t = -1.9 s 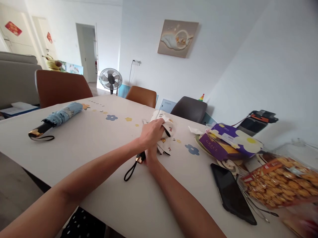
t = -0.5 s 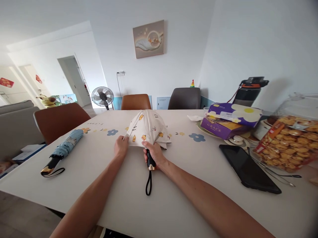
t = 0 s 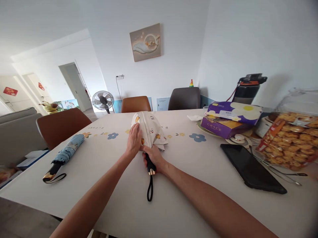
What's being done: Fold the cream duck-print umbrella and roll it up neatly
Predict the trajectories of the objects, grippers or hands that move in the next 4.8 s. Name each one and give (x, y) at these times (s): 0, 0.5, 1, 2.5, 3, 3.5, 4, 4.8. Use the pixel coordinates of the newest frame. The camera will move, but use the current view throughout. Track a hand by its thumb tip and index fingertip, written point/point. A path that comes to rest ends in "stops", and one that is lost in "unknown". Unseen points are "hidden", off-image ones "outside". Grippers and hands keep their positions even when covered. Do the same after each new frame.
cream duck-print umbrella: (147, 135) (148, 134) (145, 136) (152, 140) (159, 143) (151, 139) (148, 139) (148, 140)
left hand: (139, 130)/(139, 124) (142, 124)/(137, 122) (146, 132)/(145, 131) (143, 134)/(141, 131) (164, 136)/(166, 136) (129, 132)/(129, 132) (129, 139)/(128, 140) (146, 148)/(142, 137)
right hand: (141, 148)/(143, 151) (142, 145)/(144, 149) (139, 152)/(142, 154) (139, 151)/(140, 151) (144, 146)/(145, 148) (143, 142)/(144, 148) (143, 141)/(144, 146) (145, 144)/(143, 148)

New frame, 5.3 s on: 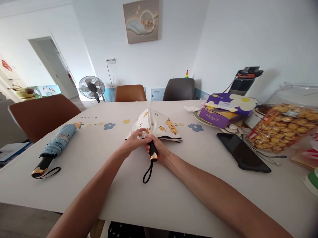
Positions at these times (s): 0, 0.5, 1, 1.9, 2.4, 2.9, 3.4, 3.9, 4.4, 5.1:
cream duck-print umbrella: (151, 129) (143, 129) (136, 134) (147, 133) (153, 134) (155, 135) (149, 132) stops
left hand: (149, 138)/(145, 130) (144, 127)/(137, 118) (127, 119)/(127, 120) (122, 120)/(119, 118) (164, 140)/(170, 135) (164, 123)/(169, 124) (115, 127)/(120, 120) (114, 131)/(118, 124) (115, 131)/(119, 125) (117, 136)/(120, 131)
right hand: (145, 136)/(146, 139) (138, 146)/(141, 149) (133, 160)/(137, 160) (135, 144)/(136, 148) unknown

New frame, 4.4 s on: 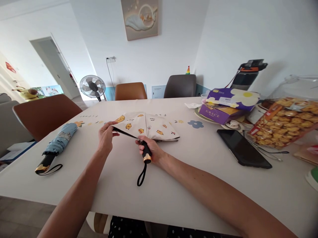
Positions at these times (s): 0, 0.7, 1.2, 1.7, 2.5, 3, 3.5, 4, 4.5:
cream duck-print umbrella: (146, 130) (147, 130) (150, 130) (149, 128) (140, 127) (144, 129) (142, 130) (150, 133) (152, 132)
left hand: (114, 128)/(118, 123) (116, 133)/(120, 129) (148, 117)/(142, 111) (142, 113)/(142, 119) (138, 121)/(139, 121) (137, 118)/(138, 121) (141, 123)/(139, 126) (143, 120)/(140, 113) (165, 124)/(169, 127)
right hand: (139, 136)/(140, 138) (140, 137)/(142, 140) (139, 139)/(141, 142) (138, 142)/(140, 145) (133, 141)/(131, 140) (134, 144)/(136, 147) (131, 143)/(130, 143) (136, 140)/(139, 141) (138, 136)/(137, 138)

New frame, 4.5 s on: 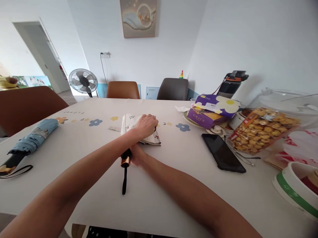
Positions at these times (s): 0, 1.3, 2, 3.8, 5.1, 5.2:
cream duck-print umbrella: (138, 132) (131, 130) (131, 128) (126, 130) (146, 132) (145, 130)
left hand: (152, 125)/(156, 129) (93, 129)/(101, 127) (126, 127)/(129, 124) (126, 122)/(133, 127) (152, 122)/(155, 119) (142, 115)/(146, 105)
right hand: (122, 137)/(122, 138) (127, 136)/(130, 139) (124, 137)/(126, 142) (109, 145)/(113, 146) unknown

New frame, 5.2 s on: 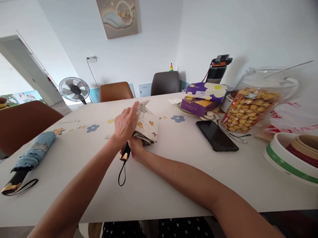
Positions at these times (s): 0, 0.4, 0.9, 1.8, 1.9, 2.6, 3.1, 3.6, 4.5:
cream duck-print umbrella: (141, 128) (132, 127) (131, 126) (112, 133) (113, 131) (116, 125) (110, 128) (106, 138) (114, 134)
left hand: (135, 114)/(137, 103) (107, 130)/(110, 126) (107, 132)/(108, 130) (94, 119)/(101, 118) (93, 120)/(108, 119) (113, 129)/(114, 133) (94, 120)/(97, 115) (92, 120)/(104, 119) (99, 121)/(105, 121)
right hand: (124, 136)/(122, 138) (121, 136)/(124, 140) (126, 135)/(128, 137) (111, 150)/(116, 158) (112, 148)/(117, 156) (111, 141)/(119, 151) (113, 144)/(119, 154) (107, 157)/(113, 168) (111, 149)/(117, 155)

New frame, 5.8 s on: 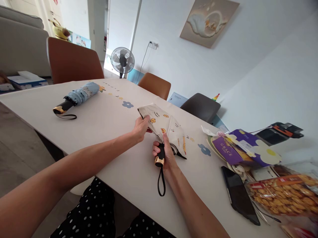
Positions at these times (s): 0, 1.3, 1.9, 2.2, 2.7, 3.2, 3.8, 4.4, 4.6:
cream duck-print umbrella: (164, 130) (162, 128) (158, 125) (158, 126) (164, 133) (170, 136) (171, 137) (167, 129) (167, 131)
left hand: (150, 116)/(152, 119) (164, 119)/(163, 121) (157, 113)/(160, 116) (157, 113)/(159, 119) (155, 117)/(152, 114) (173, 141)/(175, 138) (180, 128)/(180, 129) (155, 115)/(153, 118) (152, 115)/(149, 120)
right hand: (162, 133)/(159, 139) (152, 145)/(154, 152) (145, 146)/(141, 149) (145, 146)/(142, 146) (151, 133)/(151, 138) (157, 133)/(155, 136) (153, 135)/(152, 138) (158, 131)/(155, 136) (167, 130)/(156, 135)

